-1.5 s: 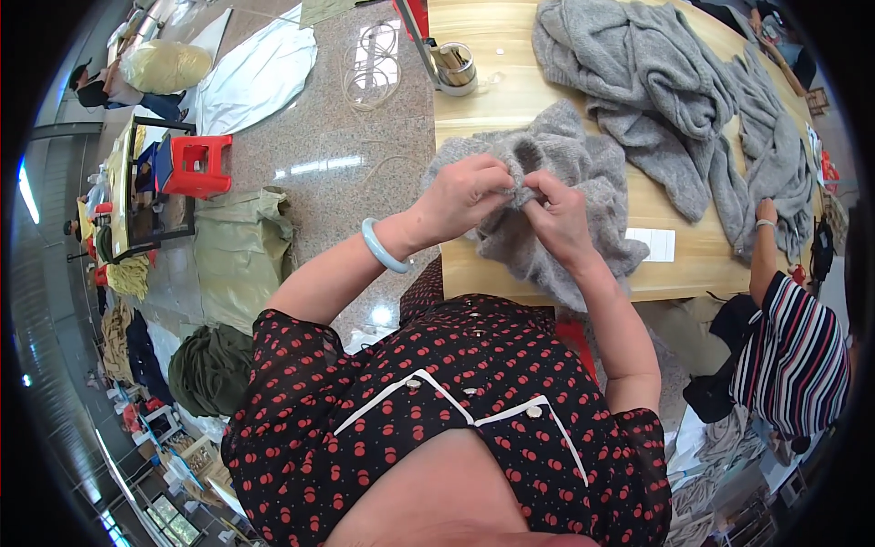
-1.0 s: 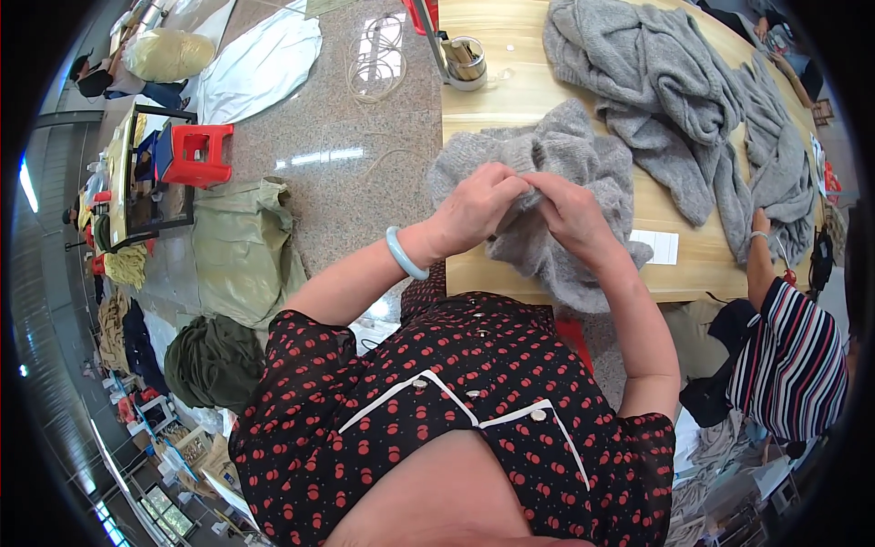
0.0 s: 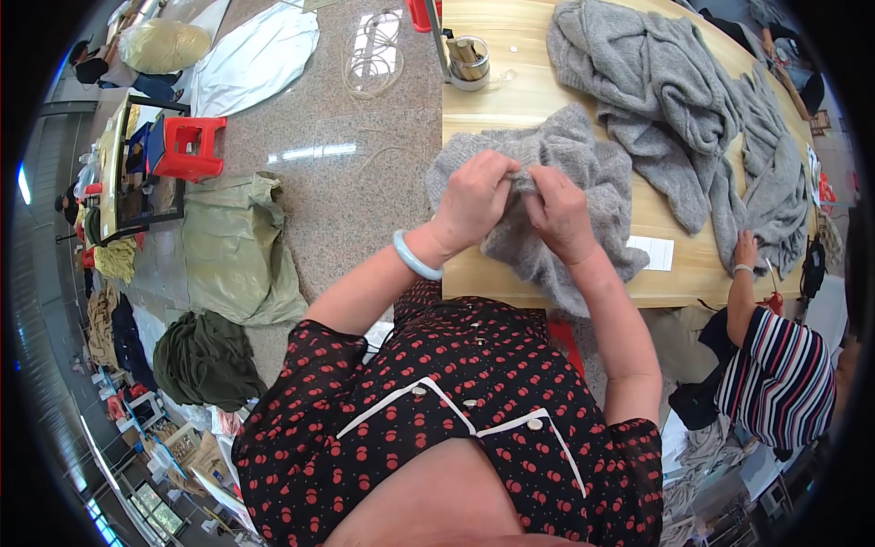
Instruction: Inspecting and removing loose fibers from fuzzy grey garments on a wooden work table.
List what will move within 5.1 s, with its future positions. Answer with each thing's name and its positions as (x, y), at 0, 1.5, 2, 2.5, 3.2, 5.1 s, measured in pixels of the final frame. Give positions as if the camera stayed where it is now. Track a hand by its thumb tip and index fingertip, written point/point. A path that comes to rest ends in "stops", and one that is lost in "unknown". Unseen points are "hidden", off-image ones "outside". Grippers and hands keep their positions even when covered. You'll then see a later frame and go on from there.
fuzzy grey knit cardigan: (550, 171) (547, 203) (552, 199) (565, 197) (551, 201) (545, 189)
left hand: (502, 175)/(512, 165) (523, 189)/(530, 180) (522, 129)/(530, 132) (544, 187)/(558, 180) (506, 198)/(505, 198) (520, 194)/(520, 193)
right hand: (532, 192)/(533, 178) (572, 183)/(570, 166) (593, 178)/(588, 165) (648, 166)/(645, 139) (608, 214)/(610, 189) (541, 212)/(544, 194)

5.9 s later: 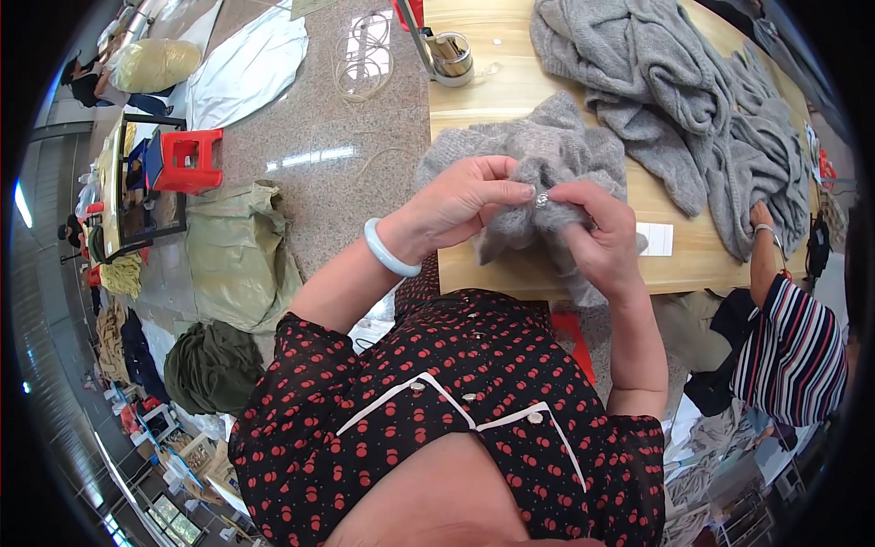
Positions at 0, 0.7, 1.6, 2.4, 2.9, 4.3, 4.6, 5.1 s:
fuzzy grey knit cardigan: (540, 175) (539, 166) (536, 159) (532, 161) (522, 181) (533, 163) (531, 160) (536, 183)
left hand: (529, 188)/(536, 182) (517, 195)/(516, 183) (507, 196)/(517, 187) (516, 175)/(525, 168) (490, 199)/(495, 200) (516, 184)/(519, 180) (511, 183)/(510, 175) (489, 224)/(503, 221)
right hand: (572, 218)/(559, 196) (548, 201)/(536, 181) (549, 196)/(532, 174) (542, 192)/(537, 172) (556, 190)/(544, 162) (533, 183)/(530, 172) (530, 182)/(529, 175) (609, 195)/(611, 182)

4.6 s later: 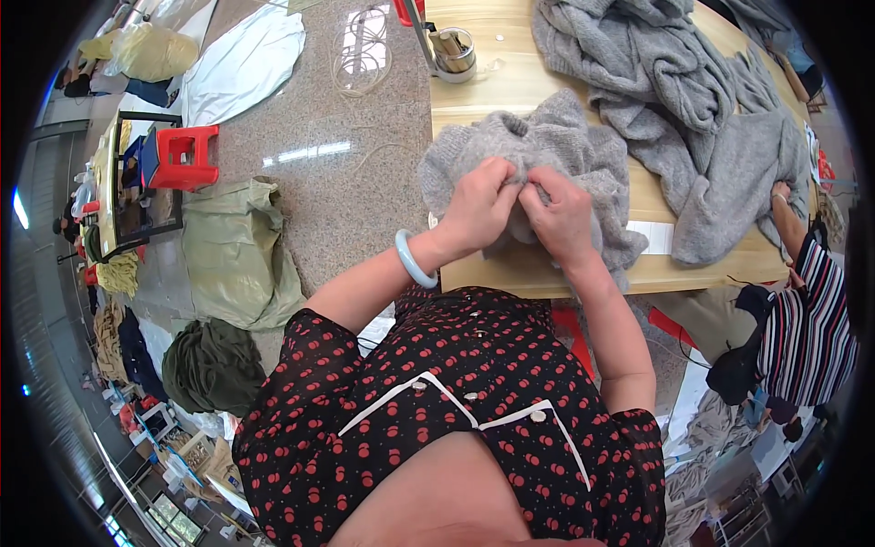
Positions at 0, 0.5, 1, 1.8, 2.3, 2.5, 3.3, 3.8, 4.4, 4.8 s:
fuzzy grey knit cardigan: (536, 161) (541, 184) (549, 176) (544, 160) (542, 153) (541, 150) (539, 151) (536, 153) (527, 171) (528, 174)
left hand: (516, 184)/(515, 176) (494, 227)/(508, 223) (504, 176)/(514, 162) (520, 181)/(525, 173) (507, 192)/(519, 174) (505, 189)/(522, 171) (512, 189)/(523, 174) (513, 166)/(523, 156) (507, 193)/(512, 191) (479, 212)/(473, 223)
right hand: (534, 183)/(534, 177) (611, 196)/(613, 183) (607, 203)/(606, 194) (555, 192)/(545, 173) (534, 180)/(527, 156) (538, 183)/(524, 161) (538, 184)/(531, 168) (543, 182)/(538, 167) (556, 164)/(551, 143) (584, 174)/(583, 169)

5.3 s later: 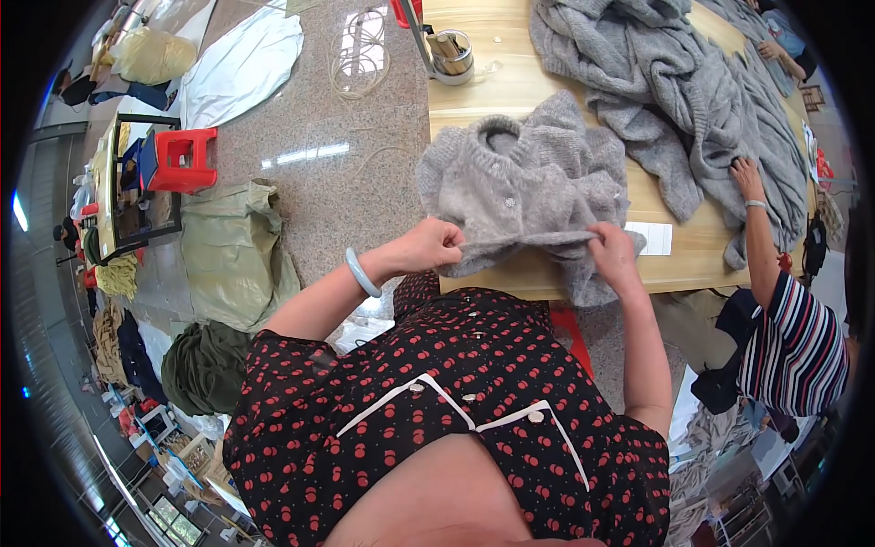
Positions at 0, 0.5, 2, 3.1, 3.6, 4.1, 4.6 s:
fuzzy grey knit cardigan: (530, 191) (597, 194) (539, 169) (538, 150) (528, 148) (541, 150) (545, 151)
left hand: (460, 255)/(458, 254) (552, 211)/(555, 200) (476, 199)/(489, 195) (519, 183)/(523, 170) (511, 185)/(525, 168) (529, 175)/(531, 170) (532, 181)/(539, 172)
right hand: (593, 236)/(589, 225) (673, 288)/(674, 267) (593, 201)/(599, 186) (546, 184)/(540, 172) (541, 180)/(530, 156) (553, 185)/(547, 166) (550, 188)/(552, 172)

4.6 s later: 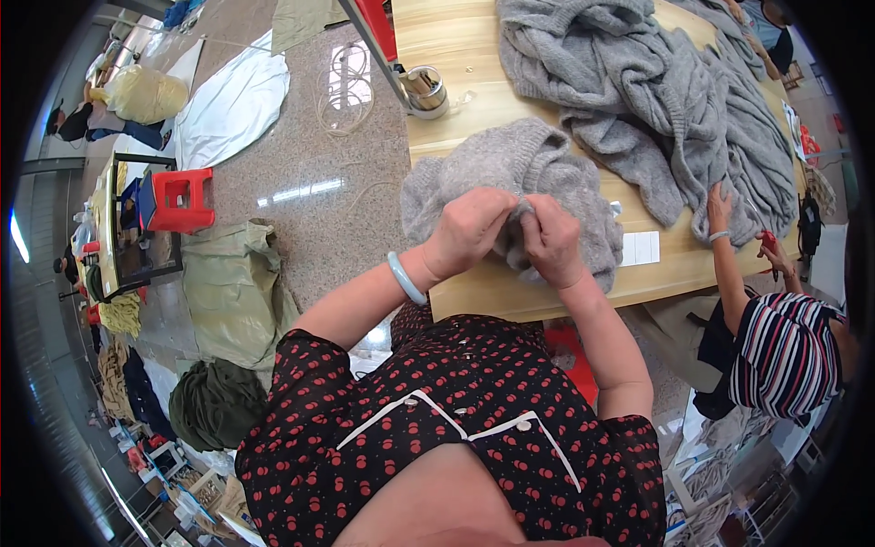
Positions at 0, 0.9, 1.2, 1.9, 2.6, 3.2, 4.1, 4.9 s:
fuzzy grey knit cardigan: (517, 178) (527, 173) (523, 179) (513, 173) (524, 179) (536, 195) (523, 219) (546, 284)
left hand: (506, 208)/(512, 200) (536, 194)/(539, 190) (537, 189)/(544, 176) (531, 187)/(541, 177) (544, 203)/(546, 202) (541, 208)/(549, 196) (514, 208)/(511, 198) (428, 229)/(420, 222)
right hand: (526, 213)/(526, 197) (551, 195)/(554, 182) (564, 202)/(564, 184) (554, 201)/(553, 187) (564, 214)/(561, 202) (567, 212)/(566, 207) (515, 280)/(548, 229) (590, 304)/(579, 286)

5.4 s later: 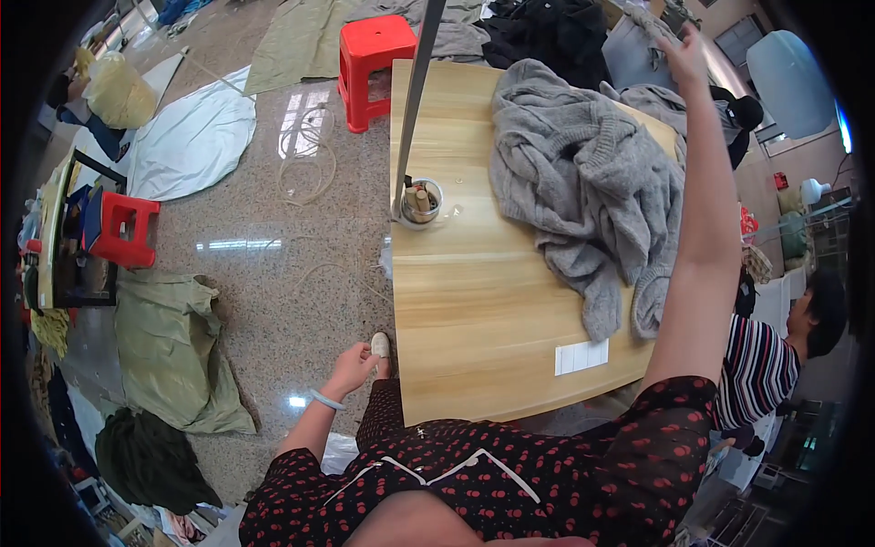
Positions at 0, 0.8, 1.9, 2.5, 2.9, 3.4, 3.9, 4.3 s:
fuzzy grey knit cardigan: (608, 171) (623, 254) (594, 327) (667, 392) (522, 400) (563, 385) (505, 364) (521, 372)
left hand: (381, 356)/(372, 347) (518, 301)/(512, 306) (454, 350)/(456, 345) (533, 430)/(538, 405) (522, 368)/(531, 348) (558, 376)/(559, 333) (443, 414)/(441, 422) (494, 368)/(491, 368)
right hand: (671, 47)/(681, 33) (552, 321)/(543, 312) (694, 256)/(695, 243) (797, 289)/(807, 262) (547, 379)/(543, 355) (652, 355)/(649, 343) (591, 343)/(587, 336) (590, 375)/(575, 364)

